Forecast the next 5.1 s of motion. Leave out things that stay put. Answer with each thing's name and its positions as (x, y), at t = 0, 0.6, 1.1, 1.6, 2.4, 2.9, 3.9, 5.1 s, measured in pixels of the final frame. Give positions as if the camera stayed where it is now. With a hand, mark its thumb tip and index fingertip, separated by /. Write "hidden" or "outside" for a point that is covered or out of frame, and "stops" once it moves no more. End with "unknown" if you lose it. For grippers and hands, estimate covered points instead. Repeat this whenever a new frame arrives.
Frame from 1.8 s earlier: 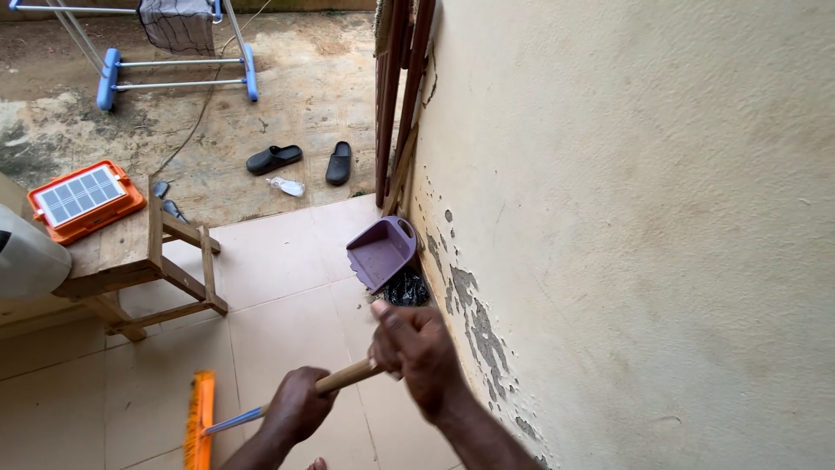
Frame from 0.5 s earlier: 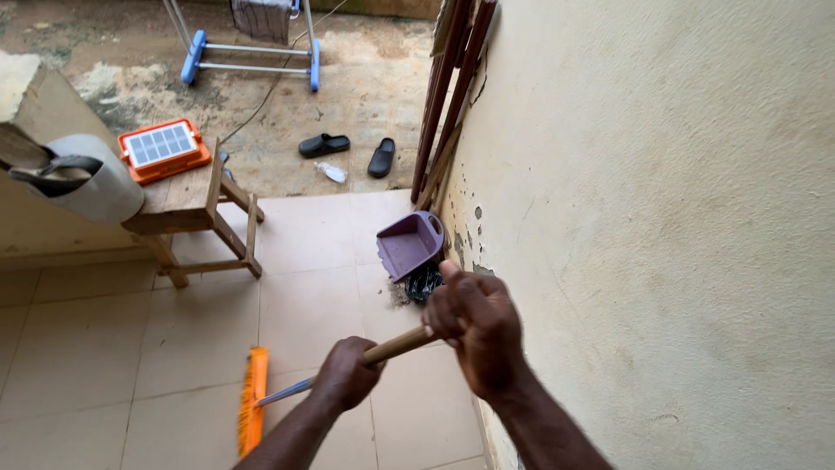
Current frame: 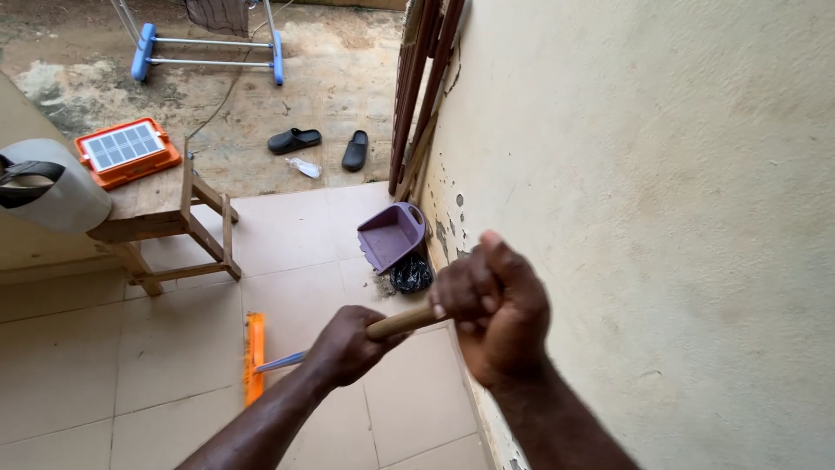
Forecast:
orange broom with wooden handle: (301, 356) (132, 423) (280, 338) (60, 412) (216, 334) (67, 376) (64, 350) outside
left hand: (408, 334)/(391, 349) (245, 385)/(231, 405) (379, 318)/(371, 327) (191, 372)/(180, 385) (321, 318)/(311, 334) (197, 348)/(181, 362) (206, 315)/(194, 333) (90, 310)/(79, 326)
right hand: (499, 239)/(501, 302) (247, 307)/(271, 356) (431, 226)/(451, 289) (200, 282)/(224, 332) (339, 213)/(364, 270) (174, 248)/(202, 302) (193, 183)/(220, 235) outside

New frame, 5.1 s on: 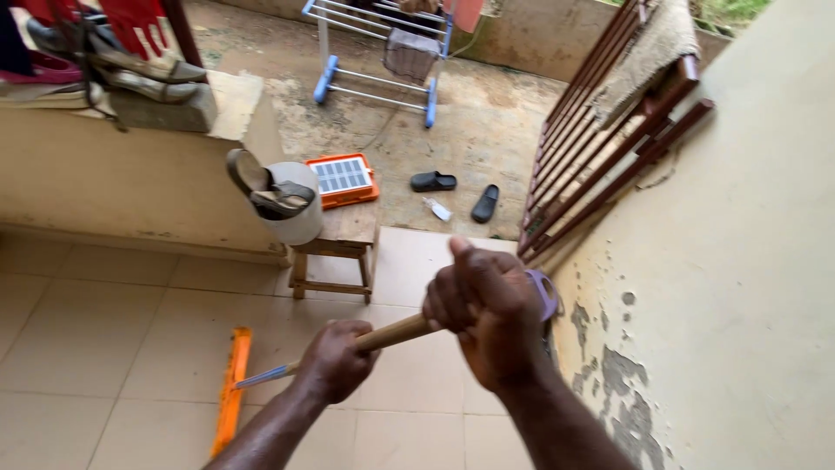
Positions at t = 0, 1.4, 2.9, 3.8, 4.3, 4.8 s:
orange broom with wooden handle: (292, 368) (113, 298) outside (63, 241) (52, 263) (122, 285)
left hand: (378, 339)/(366, 350) (240, 290)/(225, 297) (108, 254)/(100, 263) (179, 278)/(173, 279) (159, 308)/(160, 311) (216, 332)/(214, 335)
right hand: (468, 238)/(482, 303) (227, 168)/(244, 223) (58, 158)/(70, 213) (190, 211)/(172, 254) (171, 262)/(145, 313) (274, 304)/(232, 337)

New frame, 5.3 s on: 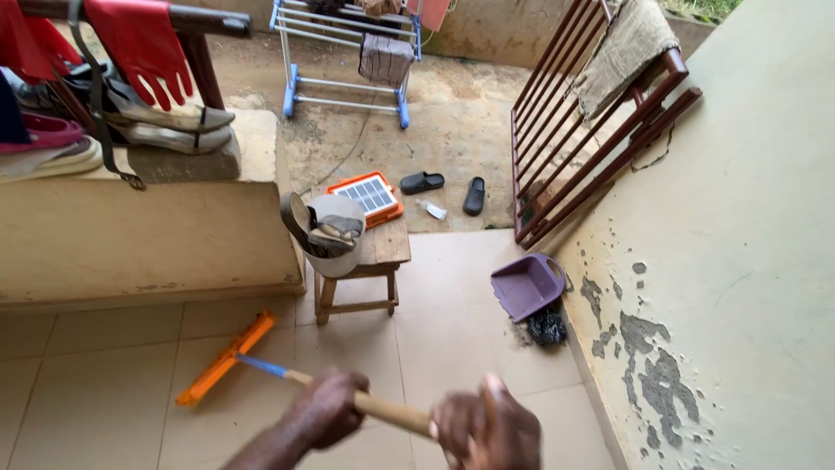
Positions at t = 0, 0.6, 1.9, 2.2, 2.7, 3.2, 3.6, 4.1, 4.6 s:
orange broom with wooden handle: (295, 376) (372, 372) (401, 387) (390, 424) (545, 394) (473, 406) (518, 389) (573, 362) (534, 376)
left hand: (355, 406)/(361, 401) (425, 408)/(420, 410) (441, 386)/(433, 395) (424, 417)/(417, 424) (578, 394)/(565, 399) (490, 401)/(478, 416) (552, 390)/(539, 396) (615, 382)/(590, 382) (536, 370)/(523, 381)
right hand: (505, 381)/(484, 437) (557, 390)/(552, 448) (605, 337)/(610, 396) (553, 361)/(564, 414) (773, 340)/(786, 398) (658, 347)/(672, 397) (719, 330)/(725, 378) (833, 325)/(830, 370) (685, 311)/(705, 349)

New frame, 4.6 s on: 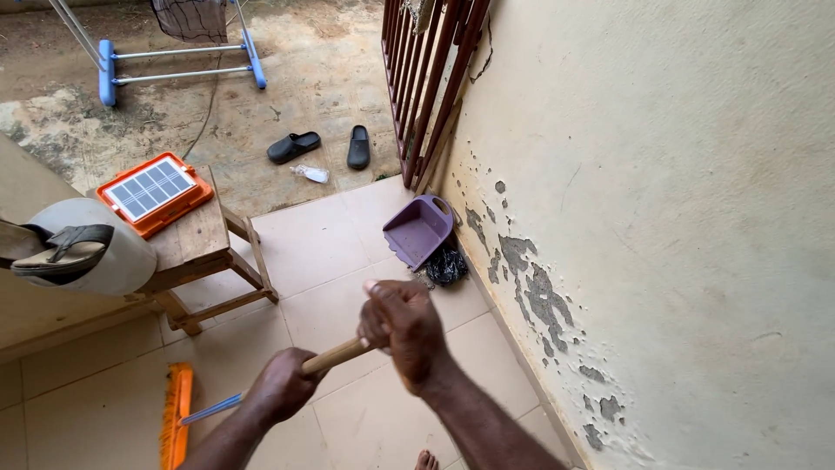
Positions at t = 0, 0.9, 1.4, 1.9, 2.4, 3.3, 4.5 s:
orange broom with wooden handle: (240, 398) (284, 364) (360, 325) (373, 313) (379, 334) (393, 327) (461, 270)
left hand: (325, 364)/(313, 379) (355, 341)/(346, 358) (425, 309)/(419, 320) (433, 298)/(426, 310) (435, 316)/(420, 331) (450, 309)/(430, 324) (459, 286)/(429, 306)
right hand: (372, 282)/(392, 324) (437, 251)/(455, 295) (529, 213)/(541, 259) (560, 190)/(573, 240) (519, 227)/(535, 265) (536, 205)/(556, 244) (545, 180)/(554, 221)

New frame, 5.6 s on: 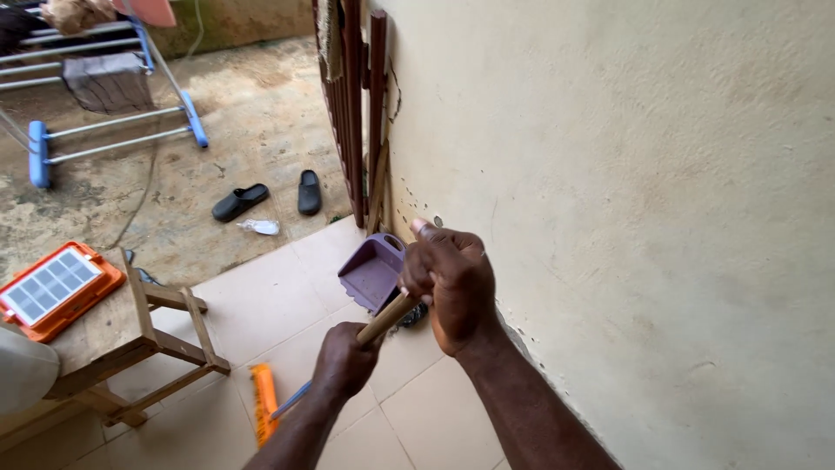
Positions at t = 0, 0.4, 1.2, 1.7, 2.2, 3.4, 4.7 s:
orange broom with wooden handle: (365, 337) (361, 311) (418, 306) (385, 309) (372, 292) (418, 255) (515, 221)
left hand: (385, 331)/(370, 351) (391, 302)/(365, 334) (443, 305)/(425, 326) (417, 322)/(378, 342) (396, 297)/(370, 321) (438, 255)/(421, 277) (535, 232)/(512, 241)
right hand: (418, 222)/(437, 272) (391, 187)/(421, 247) (506, 186)/(521, 244) (495, 157)/(502, 215) (414, 152)/(447, 202) (481, 100)/(510, 143) (605, 133)/(581, 153)

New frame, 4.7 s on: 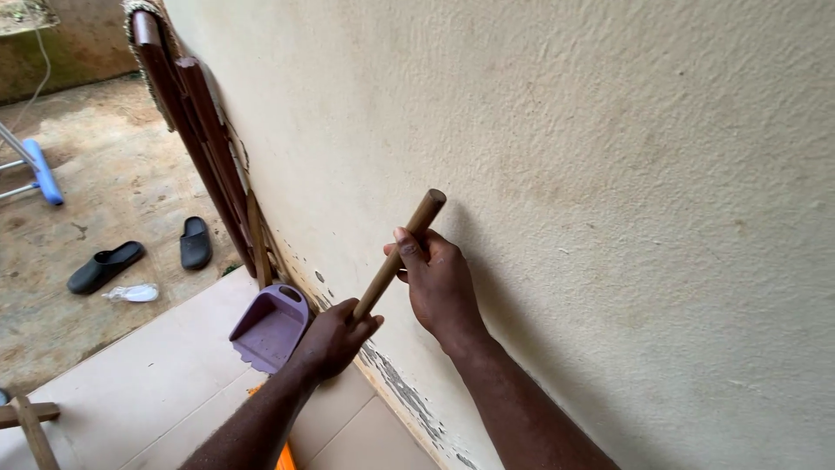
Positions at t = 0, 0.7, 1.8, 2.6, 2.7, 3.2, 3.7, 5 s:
orange broom with wooden handle: (364, 307) (345, 329) (355, 385) (355, 385) (355, 385) (355, 385) hidden hidden
left hand: (381, 321)/(364, 331) (341, 325)/(326, 318) outside outside outside outside outside outside
right hand: (401, 231)/(394, 245) (373, 273)/(384, 300) outside/(141, 437) outside outside outside outside outside

